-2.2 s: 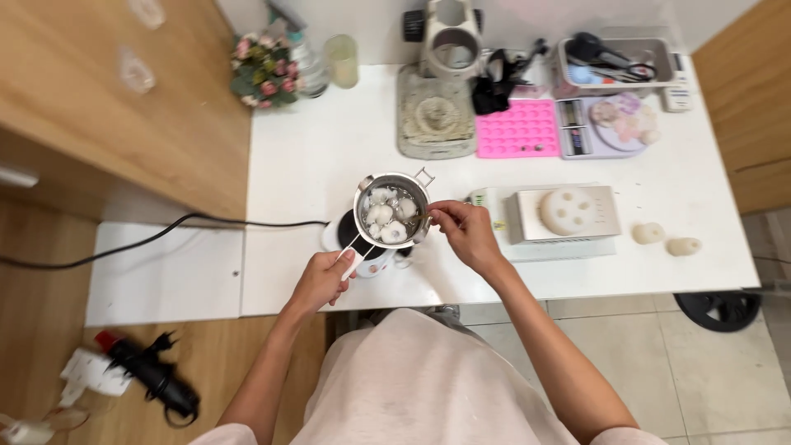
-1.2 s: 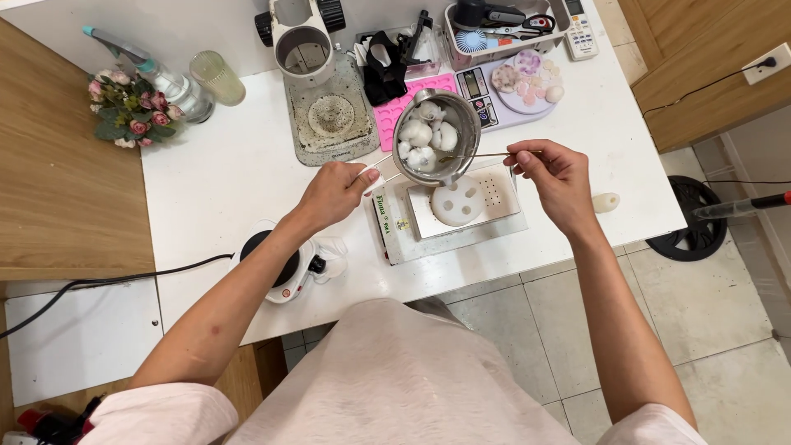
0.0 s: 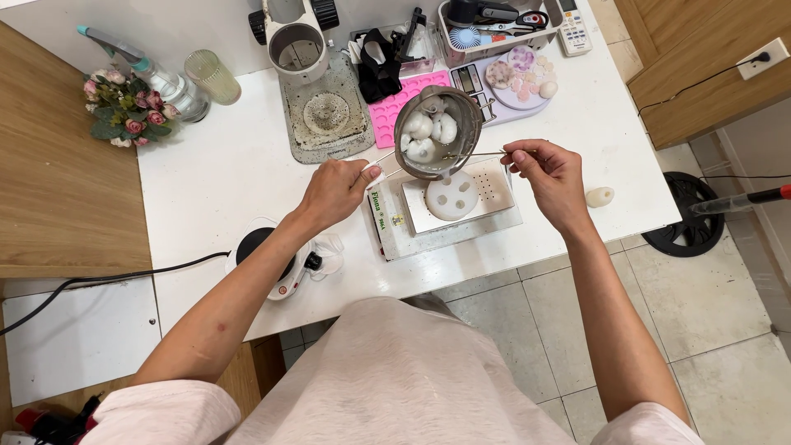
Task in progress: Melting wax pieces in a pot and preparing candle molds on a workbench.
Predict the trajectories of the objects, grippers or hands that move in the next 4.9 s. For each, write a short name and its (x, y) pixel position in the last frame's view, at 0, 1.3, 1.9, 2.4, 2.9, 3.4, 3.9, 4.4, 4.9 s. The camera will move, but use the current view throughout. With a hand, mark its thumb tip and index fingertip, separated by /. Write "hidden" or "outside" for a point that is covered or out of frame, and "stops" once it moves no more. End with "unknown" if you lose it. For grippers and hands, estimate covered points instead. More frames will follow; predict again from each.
small steel melting pot with white handle: (438, 132) (441, 131) (442, 130) (441, 130) (437, 127) (458, 131) (463, 135) stops
thin gold metal spoon: (477, 155) (478, 153) (480, 151) (480, 152) (478, 151) (493, 155) stops
left hand: (380, 168)/(356, 190) (382, 166)/(358, 185) (381, 166)/(357, 186) (379, 166)/(357, 185) (380, 163)/(360, 184) (397, 166)/(374, 189) stops
right hand: (515, 153)/(506, 148) (516, 153)/(507, 147) (518, 151)/(509, 147) (518, 153)/(508, 147) (517, 153)/(509, 147) (530, 156)/(522, 151) stops

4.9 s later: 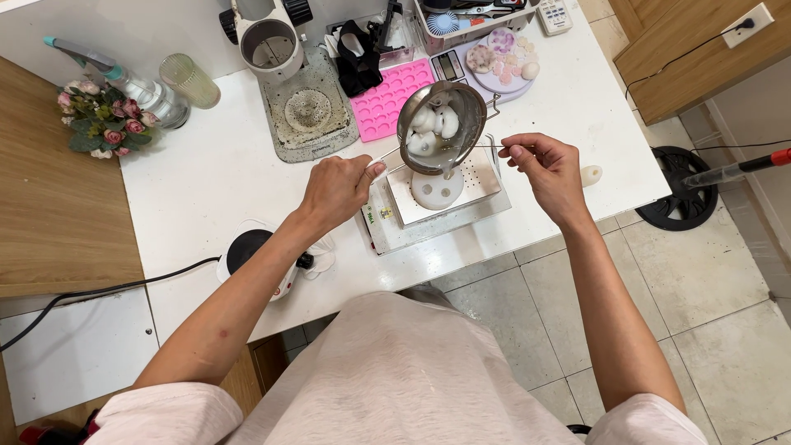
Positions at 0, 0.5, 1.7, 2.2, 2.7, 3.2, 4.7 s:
small steel melting pot with white handle: (441, 127) (441, 128) (442, 127) (434, 122) (414, 126) (411, 132) (420, 141)
thin gold metal spoon: (477, 147) (477, 147) (477, 144) (473, 143) (464, 147) (453, 148) (456, 150)
left hand: (382, 166)/(360, 186) (382, 166)/(361, 189) (382, 166)/(361, 185) (377, 161)/(356, 186) (358, 165)/(347, 196) (357, 180)/(331, 209) (361, 183)/(338, 204)
right hand: (511, 147)/(502, 143) (511, 146)/(502, 142) (510, 145)/(502, 141) (508, 143)/(500, 139) (498, 146)/(489, 140) (488, 152)/(481, 145) (488, 155)/(482, 147)

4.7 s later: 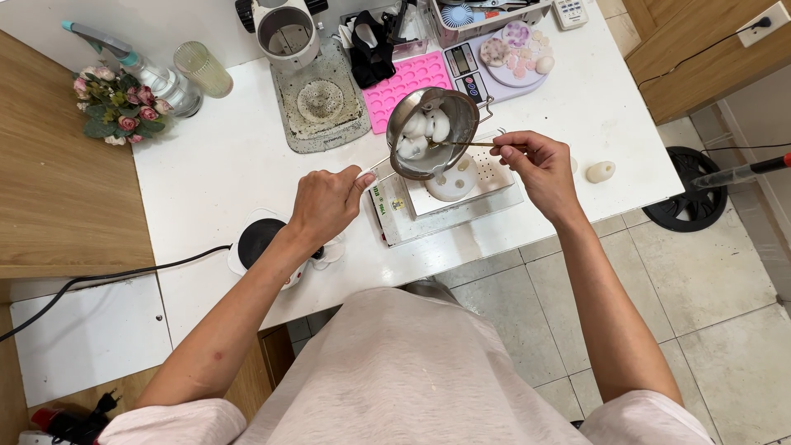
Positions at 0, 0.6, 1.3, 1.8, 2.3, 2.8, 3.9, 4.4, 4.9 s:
small steel melting pot with white handle: (433, 133) (432, 135) (433, 134) (435, 136) (438, 136) (437, 136) (455, 134) (460, 139) (464, 141)
thin gold metal spoon: (468, 143) (468, 143) (469, 144) (470, 144) (471, 144) (472, 143) (489, 150) (492, 153) (495, 153)
left hand: (373, 175)/(348, 196) (372, 176)/(348, 196) (373, 177)/(349, 197) (374, 177)/(350, 198) (375, 177)/(351, 197) (377, 175)/(351, 196) (389, 171)/(365, 192) (394, 174)/(370, 191) (395, 176)/(371, 192)
right hand: (502, 148)/(495, 141) (501, 149)/(494, 140) (502, 148)/(496, 140) (504, 148)/(496, 139) (506, 147)/(499, 139) (505, 146)/(498, 138) (524, 157)/(518, 147) stops

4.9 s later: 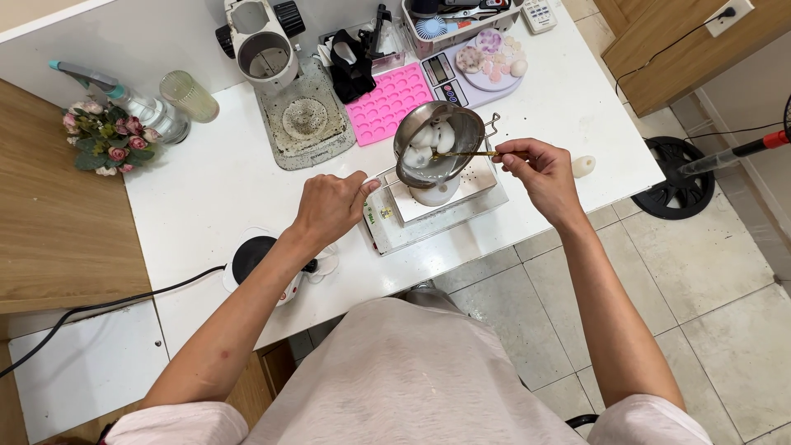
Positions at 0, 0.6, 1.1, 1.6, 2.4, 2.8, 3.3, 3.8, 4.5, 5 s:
small steel melting pot with white handle: (439, 143) (441, 144) (442, 145) (443, 144) (445, 144) (445, 145) (447, 146) (441, 140) (408, 123) (325, 150)
thin gold metal spoon: (471, 153) (471, 153) (472, 153) (473, 153) (474, 153) (475, 153) (475, 154) (473, 150) (461, 138) (377, 150)
left hand: (375, 182)/(353, 199) (377, 183)/(356, 198) (378, 183)/(357, 198) (379, 184)/(358, 197) (379, 184)/(360, 197) (380, 184)/(359, 198) (381, 184)/(360, 197) (378, 176)/(354, 193) (353, 158)/(349, 188) (269, 203)/(275, 235)
right hand: (504, 158)/(497, 148) (506, 156)/(498, 146) (506, 157)/(499, 147) (507, 156)/(500, 147) (509, 156)/(502, 146) (509, 156)/(502, 145) (510, 156)/(503, 146) (506, 154)/(499, 143) (492, 127)/(482, 120) (396, 130)/(387, 125)

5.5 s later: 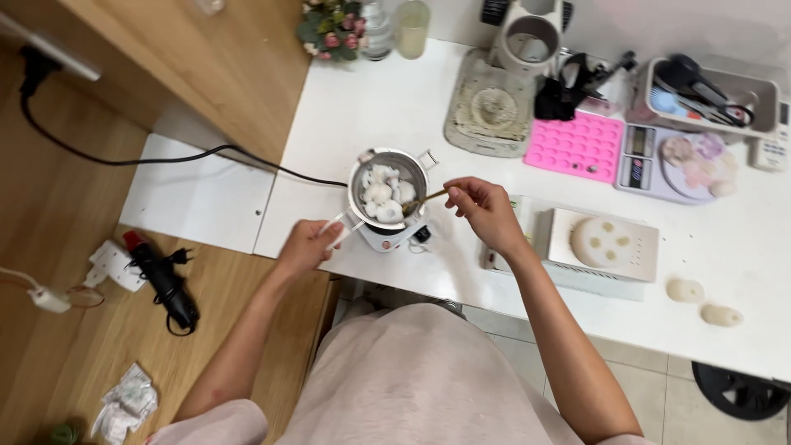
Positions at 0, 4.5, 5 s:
small steel melting pot with white handle: (388, 189) (383, 209) (382, 193)
thin gold metal spoon: (429, 198) (419, 213) (412, 202)
left hand: (341, 222)/(339, 247) (326, 283)/(314, 267) (339, 227)/(327, 221)

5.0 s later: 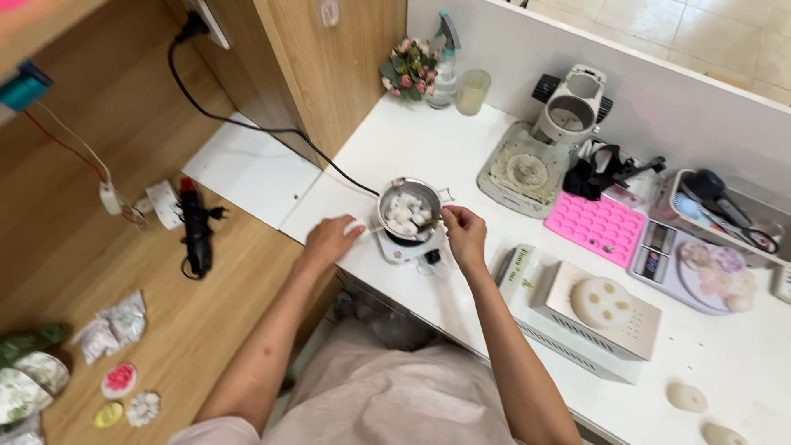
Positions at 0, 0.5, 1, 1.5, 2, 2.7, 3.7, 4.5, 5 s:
thin gold metal spoon: (434, 221) (413, 205) (418, 212) (418, 214) (428, 210) (426, 213) (420, 206) (413, 204) (408, 207)
left hand: (362, 227)/(352, 220) (361, 218)/(359, 223) (361, 219)/(358, 229) (361, 221)/(358, 230) (361, 221)/(358, 231) (361, 221)/(357, 232) (360, 221)/(357, 229) (361, 221)/(356, 231) (362, 222)/(356, 236)
right hand: (443, 211)/(444, 209) (424, 205)/(425, 202) (427, 206)/(426, 204) (437, 218)/(432, 218) (444, 210)/(443, 210) (445, 209)/(448, 213) (443, 205)/(442, 212) (423, 205)/(422, 208) (430, 225)/(426, 216)

